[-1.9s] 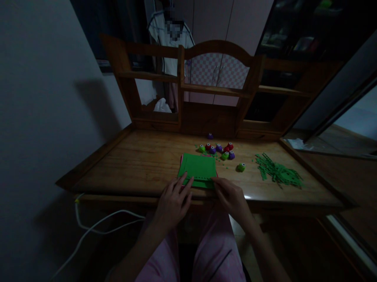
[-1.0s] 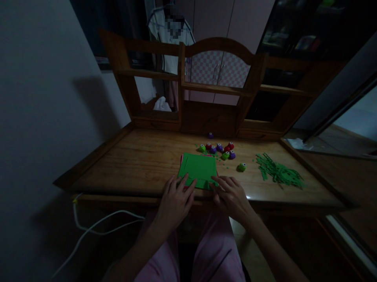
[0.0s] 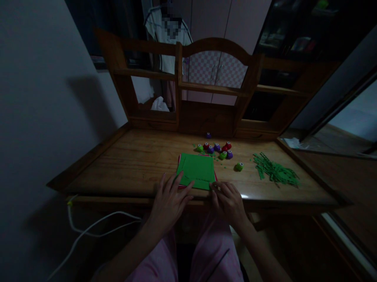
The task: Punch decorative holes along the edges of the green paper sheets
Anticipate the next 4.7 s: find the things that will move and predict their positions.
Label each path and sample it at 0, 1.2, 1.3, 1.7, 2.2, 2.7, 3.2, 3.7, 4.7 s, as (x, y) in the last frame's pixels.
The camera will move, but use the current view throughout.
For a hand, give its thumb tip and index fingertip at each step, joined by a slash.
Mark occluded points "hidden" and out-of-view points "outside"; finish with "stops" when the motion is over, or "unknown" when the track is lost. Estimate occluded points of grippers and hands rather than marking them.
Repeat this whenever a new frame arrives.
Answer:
left hand: (191, 196)/(195, 182) (183, 197)/(180, 179) (183, 197)/(180, 179) (183, 196)/(180, 179) (182, 196)/(180, 179) (181, 195)/(180, 180) (180, 200)/(180, 186) (175, 180)/(179, 173) (186, 172)/(188, 169)
right hand: (215, 194)/(209, 188) (194, 191)/(189, 180) (195, 191)/(189, 182) (206, 191)/(199, 185) (215, 193)/(207, 189) (220, 192)/(213, 189) (214, 189)/(215, 174) (216, 183)/(216, 174) (191, 179)/(188, 175)

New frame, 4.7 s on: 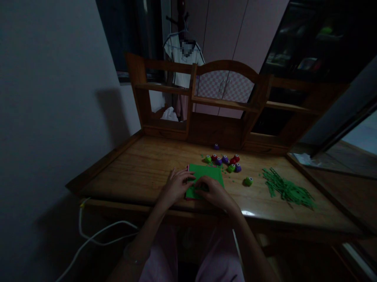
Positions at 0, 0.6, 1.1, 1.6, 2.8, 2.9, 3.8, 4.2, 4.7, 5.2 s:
punched green paper strip: hidden hidden hidden hidden (196, 190) (196, 190) (199, 190) (199, 190) (203, 194) (201, 193)
right hand: (199, 191)/(196, 186) (195, 190)/(193, 188) (192, 191)/(193, 189) (193, 191)/(194, 190) (201, 193)/(198, 186) (199, 191)/(198, 187) (207, 199)/(203, 191) (206, 193)/(203, 189) (208, 196)/(207, 196) (211, 196)/(206, 191)

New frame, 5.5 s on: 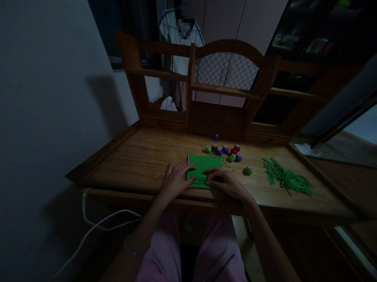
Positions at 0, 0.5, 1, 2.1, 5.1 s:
punched green paper strip: (201, 181) (209, 189) (212, 189) (215, 187) hidden
left hand: (196, 178)/(197, 169) (197, 177)/(196, 170) (197, 177)/(197, 170) (197, 178)/(197, 170) (191, 160)/(190, 157)
right hand: (210, 183)/(208, 183) (218, 190)/(214, 186) (216, 182)/(214, 181) (228, 190)/(227, 193) (233, 173)/(226, 171)

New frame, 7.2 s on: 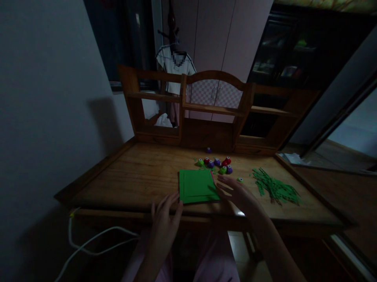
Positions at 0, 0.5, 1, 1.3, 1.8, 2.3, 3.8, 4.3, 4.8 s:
green paper sheet: (199, 183) (195, 183) (195, 183) (197, 184) (191, 179) (193, 130) (216, 157) (217, 160) (210, 161)
green frog-shaped hole punch: (240, 181) (240, 181) (240, 181) (240, 181) (240, 181) (240, 159) (226, 149) (226, 150) (223, 150)
left hand: (181, 204)/(181, 196) (176, 201)/(176, 194) (185, 196)/(183, 186) (196, 197)/(193, 182) (181, 185)/(187, 180) (179, 131)/(179, 129) (208, 162)/(211, 166) (194, 146)/(198, 146) (202, 150)/(205, 154)
right hand: (227, 179)/(221, 177) (225, 181)/(218, 179) (230, 187)/(223, 184) (253, 188)/(253, 182) (238, 183)/(239, 180) (236, 160)/(238, 160) (232, 145)/(222, 152) (229, 146)/(223, 153) (220, 151)/(219, 154)

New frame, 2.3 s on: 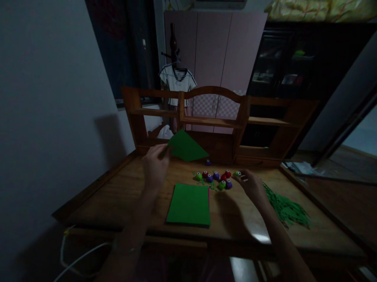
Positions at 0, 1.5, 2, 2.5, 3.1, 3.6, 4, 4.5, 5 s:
green paper sheet: (187, 146) (214, 172) (215, 175) (208, 176) (205, 186) (206, 191) stops
green frog-shaped hole punch: (237, 175) (223, 163) (223, 164) (220, 165) (221, 165) (222, 165) (217, 166) stops
left hand: (172, 149)/(173, 146) (205, 177)/(209, 181) (191, 160)/(195, 160) (200, 164)/(203, 168) (202, 170)/(203, 173) (204, 174)/(205, 177) stops
right hand: (234, 176)/(237, 175) (230, 159)/(221, 165) (227, 160)/(222, 166) (218, 165)/(218, 168) (220, 163)/(218, 166) (219, 164)/(218, 164) (215, 167)/(217, 162) (217, 167)/(216, 163) (215, 168)/(220, 162)

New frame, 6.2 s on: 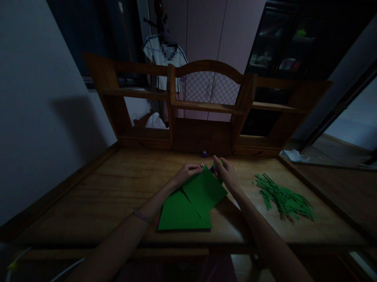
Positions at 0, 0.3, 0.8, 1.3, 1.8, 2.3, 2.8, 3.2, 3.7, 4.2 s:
right hand: (217, 159)/(216, 167) (214, 162)/(217, 169) stops

